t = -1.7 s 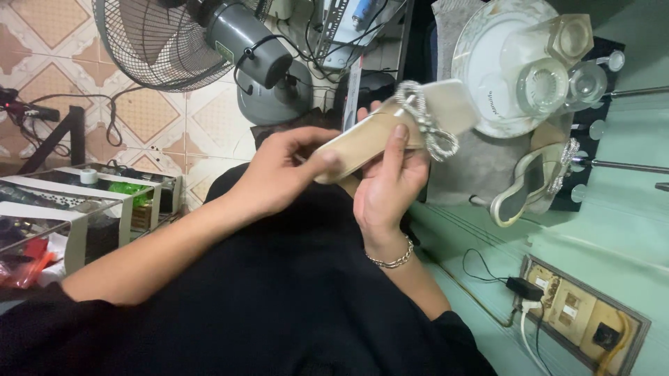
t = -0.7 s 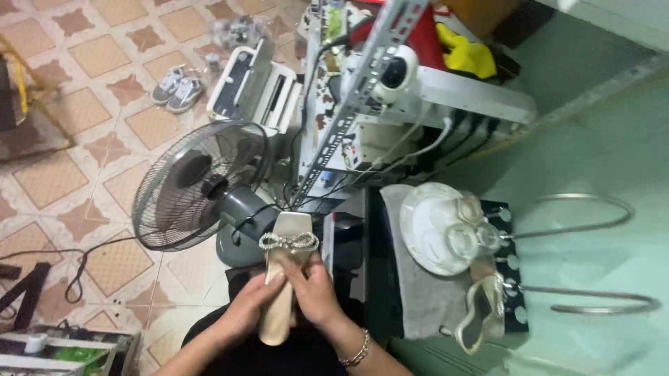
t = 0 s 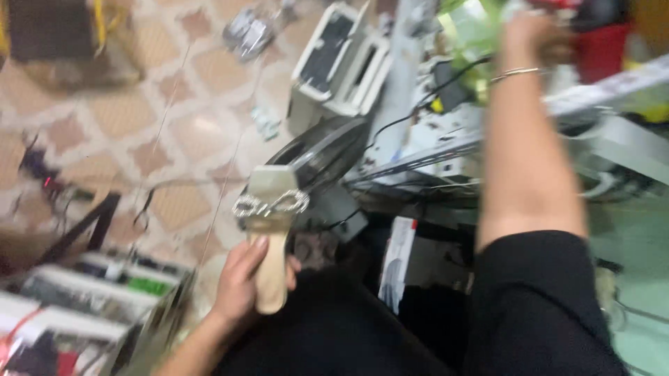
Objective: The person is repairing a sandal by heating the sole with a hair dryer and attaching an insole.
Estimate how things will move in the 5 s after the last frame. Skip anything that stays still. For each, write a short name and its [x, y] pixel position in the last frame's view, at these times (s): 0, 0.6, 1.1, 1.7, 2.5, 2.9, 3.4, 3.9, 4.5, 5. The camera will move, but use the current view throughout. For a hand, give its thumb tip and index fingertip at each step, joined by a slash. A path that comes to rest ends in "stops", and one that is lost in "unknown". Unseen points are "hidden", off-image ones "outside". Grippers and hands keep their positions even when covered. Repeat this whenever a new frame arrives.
beige heeled sandal with rhinestone bow: [271, 236] [275, 218] [287, 220] [284, 218] [290, 219] [294, 223] [285, 192] [282, 182] [267, 178] [268, 174]
red and black hair dryer: [594, 19] [553, 50] [494, 95] [424, 308] [404, 319] [407, 318] [413, 324] [420, 349] [431, 343] [432, 347]
left hand: [259, 238]/[290, 263] [276, 238]/[288, 238] [276, 234]/[297, 236] [259, 225]/[294, 238] [263, 223]/[297, 239] [256, 220]/[302, 235] [258, 206]/[288, 202] [258, 194]/[292, 187] [247, 190]/[284, 179] [254, 188]/[280, 182]
right hand: outside [586, 40]/[600, 26] [448, 152]/[453, 147] [416, 341]/[414, 313] [398, 350]/[403, 335] [399, 348]/[403, 332] [402, 352]/[408, 329] [404, 367]/[405, 342] [413, 369]/[425, 333] [412, 373]/[430, 335]

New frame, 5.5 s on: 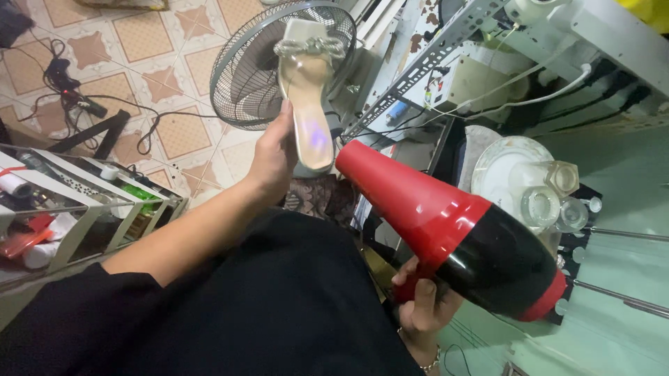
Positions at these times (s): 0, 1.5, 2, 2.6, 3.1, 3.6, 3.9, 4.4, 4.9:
beige heeled sandal with rhinestone bow: [307, 94] [326, 121] [329, 124] [330, 117] [325, 115] [321, 115] [328, 117] stops
red and black hair dryer: [458, 232] [448, 208] [441, 205] [442, 208] [441, 214] [432, 218] [431, 218] [436, 218] [442, 215]
left hand: [285, 103]/[315, 97] [322, 156]/[332, 134] [325, 156]/[337, 137] [325, 152]/[336, 131] [319, 151]/[332, 127] [300, 142]/[327, 124] [314, 167]/[335, 132] [316, 168]/[335, 128] [316, 169]/[338, 137]
right hand: [427, 276]/[439, 246] [409, 253]/[422, 233] [403, 251]/[422, 231] [404, 251]/[418, 235] [401, 258]/[423, 236] [398, 264]/[410, 244] [396, 267]/[407, 245] [400, 267]/[409, 243] [403, 263]/[420, 237]

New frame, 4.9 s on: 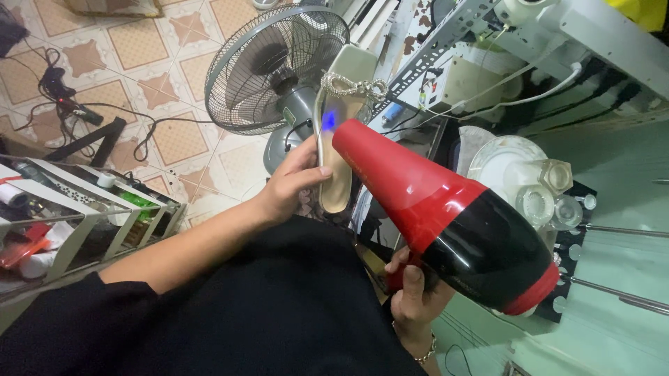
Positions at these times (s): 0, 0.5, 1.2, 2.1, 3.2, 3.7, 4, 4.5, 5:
beige heeled sandal with rhinestone bow: [338, 120] [336, 119] [339, 126] [301, 92] [305, 121] [312, 122] [316, 112] [335, 126] [386, 164]
red and black hair dryer: [450, 215] [451, 217] [461, 223] [446, 254] hidden hidden hidden hidden hidden
left hand: [324, 172]/[345, 140] [324, 172]/[345, 139] [326, 168]/[346, 137] [290, 118]/[305, 114] [314, 191]/[320, 152] [326, 187]/[329, 155] [320, 151]/[333, 144] [342, 172]/[344, 161] [375, 169]/[385, 185]
right hand: [412, 264]/[428, 238] [412, 264]/[424, 239] [421, 269]/[431, 242] [333, 166]/[346, 136] unknown

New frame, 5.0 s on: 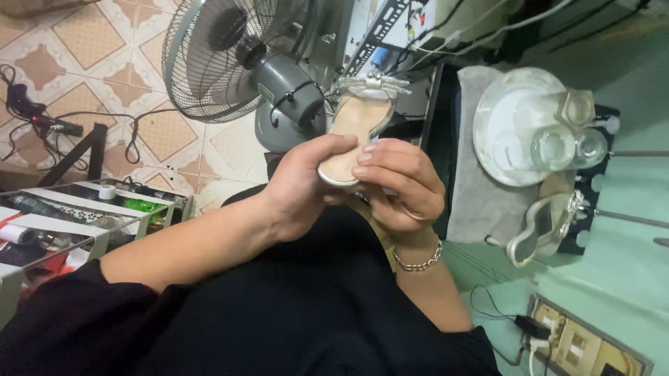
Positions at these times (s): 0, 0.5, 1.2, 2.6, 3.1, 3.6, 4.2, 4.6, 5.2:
beige heeled sandal with rhinestone bow: [358, 127] [361, 139] [353, 141] [353, 130] [362, 138] [355, 138] [350, 144] [350, 150] [355, 157]
left hand: [348, 135]/[364, 151] [351, 149]/[364, 162] [350, 153]/[361, 158] [348, 170]/[349, 134] [344, 170]/[346, 141] [342, 177]/[334, 136] [340, 179]/[328, 133] [339, 185]/[326, 134] [346, 190]/[337, 140]
right hand: [356, 173]/[362, 168] [346, 188]/[361, 182] [331, 201]/[345, 187] [361, 181]/[350, 153] [364, 162]/[338, 156] [363, 145]/[336, 135] [365, 138]/[337, 130] [367, 137]/[348, 128] [376, 143]/[365, 135]

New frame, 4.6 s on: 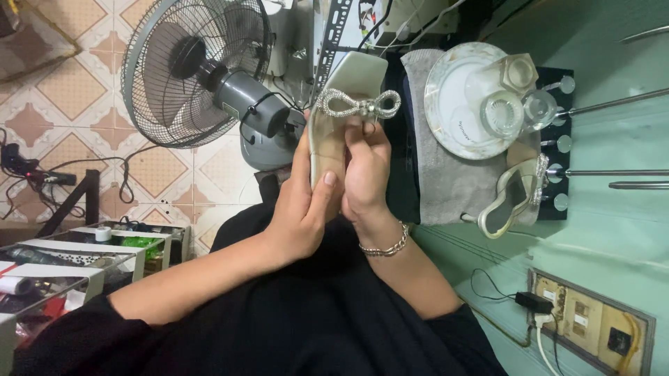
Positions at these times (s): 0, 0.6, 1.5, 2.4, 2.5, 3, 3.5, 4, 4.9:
beige heeled sandal with rhinestone bow: [337, 134] [344, 140] [345, 143] [343, 142] [341, 140] [338, 148] [324, 156] [320, 170] [322, 173]
left hand: [328, 174]/[309, 118] [335, 179]/[320, 124] [340, 182]/[326, 128] [331, 174]/[326, 129] [332, 174]/[322, 122] [335, 165]/[321, 124] [313, 145]/[320, 129] [315, 154]/[317, 141] [317, 153]/[317, 142]
right hand: [355, 116]/[333, 108] [368, 120]/[356, 113] [341, 123]/[345, 111] [333, 135]/[344, 109] [346, 133]/[344, 114] [346, 144]/[343, 132] [330, 151]/[334, 140] [329, 161]/[327, 151] [333, 157]/[330, 153]

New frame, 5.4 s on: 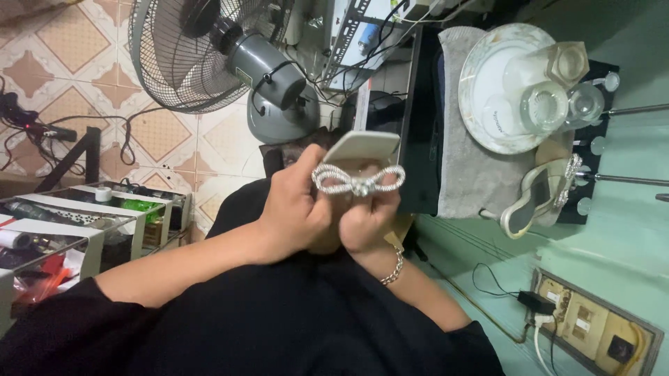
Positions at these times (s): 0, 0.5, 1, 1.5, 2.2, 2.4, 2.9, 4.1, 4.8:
beige heeled sandal with rhinestone bow: [350, 188] [357, 197] [356, 206] [354, 204] [335, 173] [333, 169] [329, 171] [300, 156] [311, 147]
left hand: [326, 179]/[329, 167] [340, 187]/[344, 172] [339, 185]/[352, 170] [337, 187]/[355, 167] [321, 152]/[328, 145] [324, 150]/[331, 139] [322, 157]/[327, 144] [293, 137]/[306, 129] [303, 138]/[306, 130]
right hand: [361, 176]/[353, 171] [371, 192]/[370, 170] [333, 204]/[358, 181] [328, 197]/[344, 182] [350, 154]/[342, 146] [345, 151]/[341, 150] [331, 166]/[332, 145] [322, 230]/[328, 139] [320, 198]/[332, 178]

